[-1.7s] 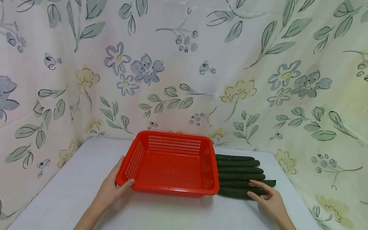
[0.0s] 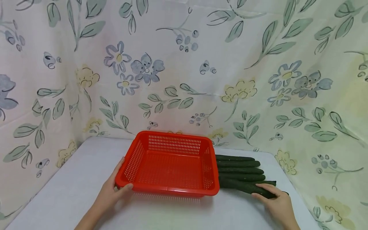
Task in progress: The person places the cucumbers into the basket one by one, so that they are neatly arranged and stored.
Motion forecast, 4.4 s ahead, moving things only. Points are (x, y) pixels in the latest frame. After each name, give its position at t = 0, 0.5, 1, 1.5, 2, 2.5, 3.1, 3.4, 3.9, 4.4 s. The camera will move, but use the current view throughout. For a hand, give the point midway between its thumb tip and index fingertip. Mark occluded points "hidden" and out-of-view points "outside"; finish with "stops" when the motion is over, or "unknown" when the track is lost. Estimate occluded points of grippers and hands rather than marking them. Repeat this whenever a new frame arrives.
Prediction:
dark green cucumber: (251, 188) (249, 176) (238, 165) (221, 150) (206, 140) (186, 131) (168, 135) (168, 142) (170, 151) (171, 155)
right hand: (254, 190) (260, 181) (244, 167) (227, 153) (212, 142) (193, 133) (173, 136) (171, 142) (171, 152) (171, 155)

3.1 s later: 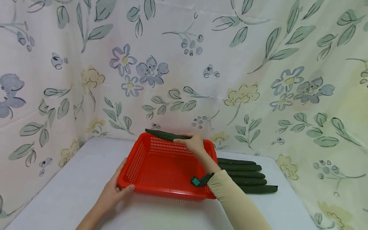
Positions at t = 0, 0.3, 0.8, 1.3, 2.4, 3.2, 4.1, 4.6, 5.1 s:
dark green cucumber: (170, 137) (171, 144) (172, 153) (172, 157) stops
right hand: (175, 138) (173, 144) (173, 153) (173, 157) (191, 147) (237, 171) (248, 188) (245, 191) (246, 192)

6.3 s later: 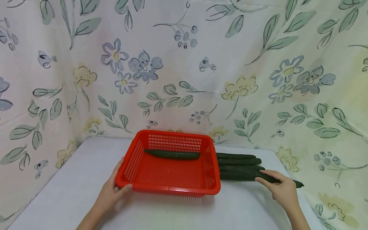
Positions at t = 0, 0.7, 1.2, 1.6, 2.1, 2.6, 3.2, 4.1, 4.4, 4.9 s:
dark green cucumber: (261, 176) (248, 167) (222, 149) (206, 137) (185, 131) (174, 138) (172, 151) (173, 159) (173, 162) (173, 162)
right hand: (260, 176) (247, 168) (220, 149) (203, 137) (182, 132) (171, 137) (170, 149) (172, 148) (172, 144) (180, 137)

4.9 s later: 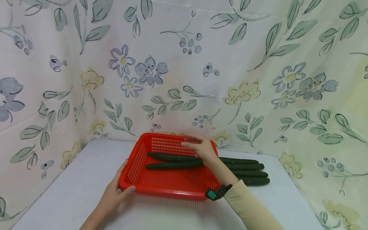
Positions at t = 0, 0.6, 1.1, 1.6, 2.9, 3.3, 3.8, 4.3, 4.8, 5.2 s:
dark green cucumber: (248, 181) (248, 181) (248, 181) (248, 181) (240, 182) (240, 180) (242, 178) (251, 168) (255, 164) (250, 163)
right hand: (183, 140) (228, 151) (246, 169) (248, 177) (244, 184) (245, 183) (248, 180) (263, 174) (267, 169) (261, 169)

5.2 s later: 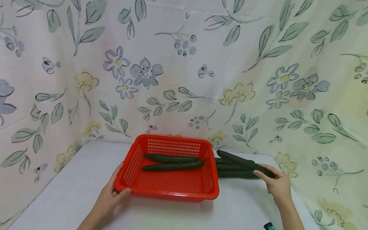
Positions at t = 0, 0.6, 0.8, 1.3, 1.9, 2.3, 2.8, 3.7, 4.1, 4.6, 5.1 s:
dark green cucumber: (245, 163) (226, 155) (219, 147) (200, 133) (179, 133) (173, 138) (171, 145) (173, 161) stops
right hand: (257, 169) (236, 158) (228, 151) (210, 135) (188, 134) (181, 138) (177, 145) (179, 146) (182, 142) (199, 140) (227, 153)

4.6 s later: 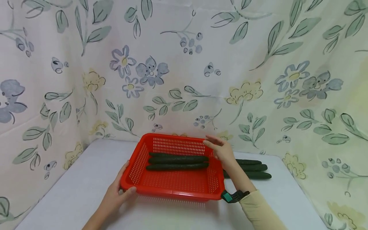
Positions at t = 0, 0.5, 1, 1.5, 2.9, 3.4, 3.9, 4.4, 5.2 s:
dark green cucumber: (251, 175) (251, 175) (251, 175) (251, 175) (243, 177) (242, 173) (242, 165) (249, 156) (222, 151)
right hand: (205, 139) (234, 153) (244, 166) (245, 170) (243, 179) (243, 177) (252, 168) (258, 159) (224, 151)

